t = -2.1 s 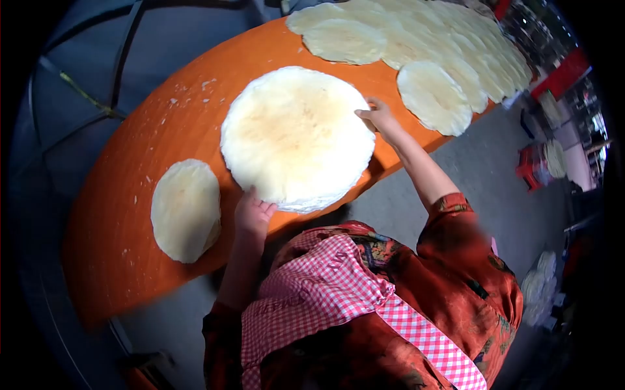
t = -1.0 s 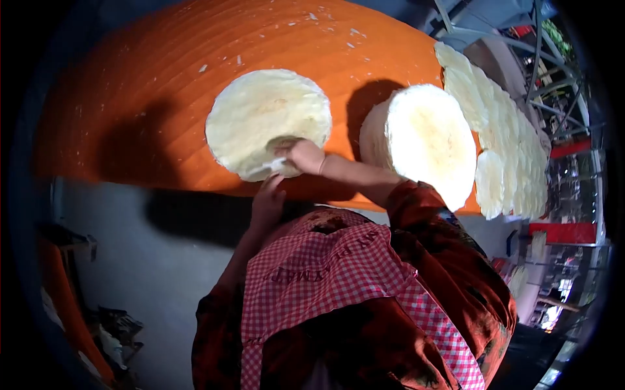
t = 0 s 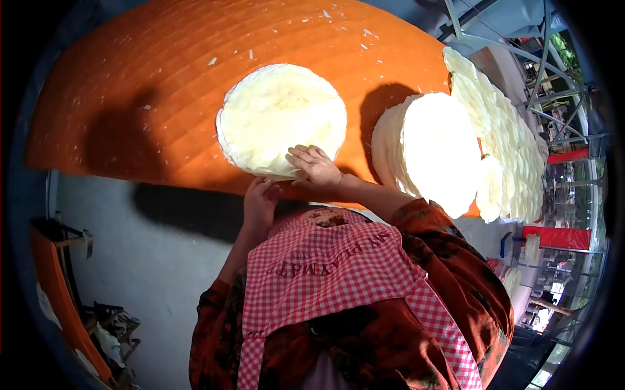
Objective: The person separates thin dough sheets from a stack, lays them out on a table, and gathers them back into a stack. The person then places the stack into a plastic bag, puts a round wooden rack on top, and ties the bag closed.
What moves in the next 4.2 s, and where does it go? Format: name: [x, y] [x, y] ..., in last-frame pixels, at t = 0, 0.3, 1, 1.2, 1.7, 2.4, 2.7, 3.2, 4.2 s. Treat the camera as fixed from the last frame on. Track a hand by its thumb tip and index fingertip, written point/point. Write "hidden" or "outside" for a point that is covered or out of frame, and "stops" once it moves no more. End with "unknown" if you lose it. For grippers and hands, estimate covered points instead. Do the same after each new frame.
thin stack of round dough sheets: [281, 121] [282, 120] [280, 124] [286, 117] [284, 121] [279, 132] [274, 138] [267, 43] [295, 130]
left hand: [267, 183]/[266, 175] [279, 181]/[274, 166] [280, 180]/[267, 163] [281, 181]/[266, 164] [263, 185]/[265, 178] [241, 168]/[252, 158] [259, 177]/[255, 159] [230, 121]/[235, 94] [237, 157]/[243, 145]
right hand: [297, 178]/[290, 155] [289, 173]/[282, 147] [319, 37]/[320, 33] outside [307, 165]/[304, 152] [285, 187]/[281, 182] [235, 120]/[250, 133] [292, 3]/[290, 4] [337, 144]/[328, 139]

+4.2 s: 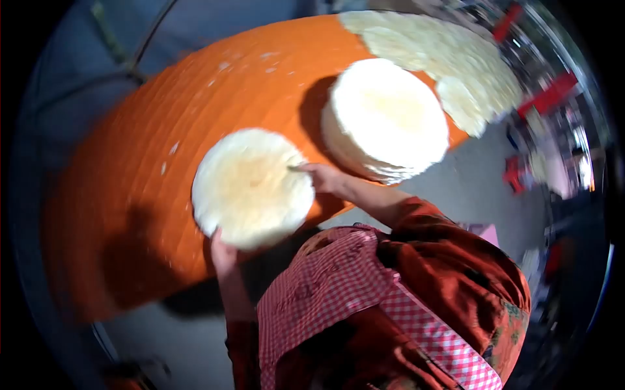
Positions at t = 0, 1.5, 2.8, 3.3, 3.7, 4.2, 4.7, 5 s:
tall stack of round dough sheets: [386, 119] [401, 120] [402, 121] [400, 120] [400, 119] [403, 116] [453, 90] [503, 73]
thin stack of round dough sheets: [253, 187] [402, 119] [398, 113] hidden hidden hidden hidden hidden
left hand: [228, 233]/[227, 221] [361, 122]/[346, 126] [351, 166]/[366, 163] [346, 131]/[341, 135] [349, 136]/[342, 132] [354, 124]/[346, 125] [444, 99]/[423, 96] [507, 63]/[492, 62]
right hand: [295, 173]/[287, 172] [437, 121]/[429, 126] [435, 103]/[428, 106] [440, 121]/[423, 122] [440, 102]/[423, 107] [440, 103]/[424, 105] [488, 98]/[473, 87] [521, 81]/[504, 71]

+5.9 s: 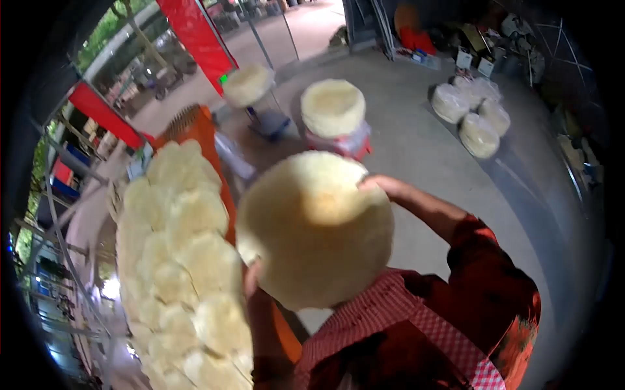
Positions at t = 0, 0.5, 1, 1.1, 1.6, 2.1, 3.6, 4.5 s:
tall stack of round dough sheets: [314, 229] [244, 120] [252, 70] [250, 68] [249, 80] [249, 82] [238, 71] [239, 80]
left hand: [256, 267]/[264, 256] [206, 126]/[214, 129] [222, 67]/[224, 69] [221, 64]/[223, 66] [223, 76]/[225, 81] [226, 81]/[228, 87] [240, 71]/[233, 69] [258, 117]/[259, 120]
right hand: [359, 185]/[352, 189] [268, 91]/[266, 95] [276, 52]/[276, 56] [272, 51]/[272, 55] [266, 64]/[268, 67] [263, 63]/[266, 65] [236, 61]/[234, 57] [226, 77]/[222, 77]

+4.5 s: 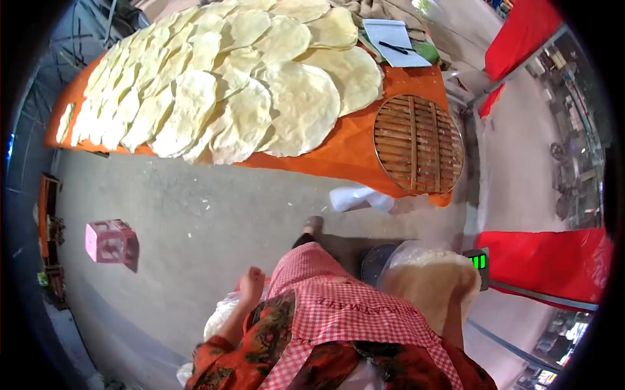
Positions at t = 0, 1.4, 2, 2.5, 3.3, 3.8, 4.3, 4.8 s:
thin stack of round dough sheets: [347, 78] [329, 75] [326, 54] [310, 104] [310, 107] [305, 102] [313, 105] [311, 106]
left hand: [264, 272]/[261, 269] [299, 114]/[302, 114] [263, 86]/[289, 86] [268, 117]/[277, 114] [273, 130]/[275, 125] [274, 135]/[273, 133] [276, 136]/[279, 126] [272, 124]/[280, 123]
right hand: [458, 275]/[467, 269] [351, 99]/[346, 87] [330, 54]/[329, 54] [287, 131]/[295, 118] [295, 118]/[293, 115] [307, 36]/[307, 36] [291, 120]/[289, 117] [290, 128]/[293, 122]

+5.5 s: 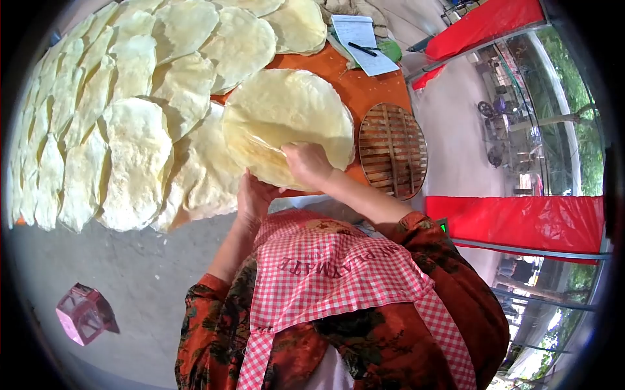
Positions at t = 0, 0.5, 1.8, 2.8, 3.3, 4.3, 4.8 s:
thin stack of round dough sheets: [288, 129] [287, 126] [287, 126] [288, 129] [290, 128] [285, 99] [271, 108]
left hand: [247, 167]/[267, 161] [246, 164]/[270, 158] [269, 175]/[270, 163] [248, 173]/[264, 166] [264, 175]/[265, 171] [264, 165]/[268, 160] [218, 160]/[228, 151]
right hand: [282, 169]/[290, 158] [278, 179]/[281, 156] [283, 176]/[282, 154] [286, 180]/[290, 168] [295, 171]/[295, 159] [319, 119]/[312, 117] [345, 84]/[335, 81]

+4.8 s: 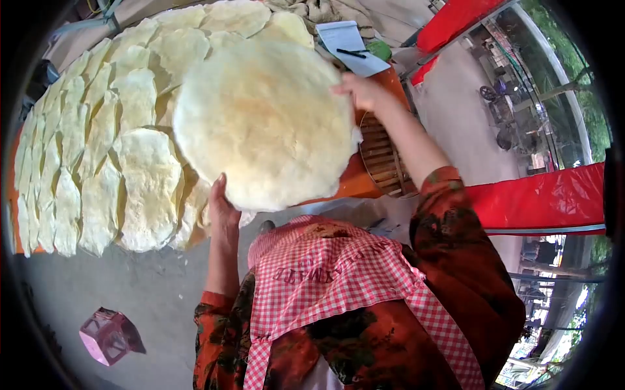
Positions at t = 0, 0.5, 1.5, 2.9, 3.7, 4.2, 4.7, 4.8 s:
thin stack of round dough sheets: [266, 124] [280, 144] [275, 141] [276, 139] [276, 137] [280, 151] [300, 159] [332, 173]
left hand: [223, 177]/[232, 168] [247, 182]/[241, 173] [259, 199]/[251, 178] [258, 193]/[256, 179] [256, 191]/[260, 181] [242, 196]/[241, 196] [231, 184]/[236, 179] [253, 185]/[256, 177]
right hand: [332, 91]/[324, 89] [331, 140]/[325, 139] [291, 183]/[283, 171] [284, 199]/[281, 177] [280, 184]/[275, 175] [348, 153]/[330, 154] [344, 162]/[342, 154] [372, 181]/[371, 172]

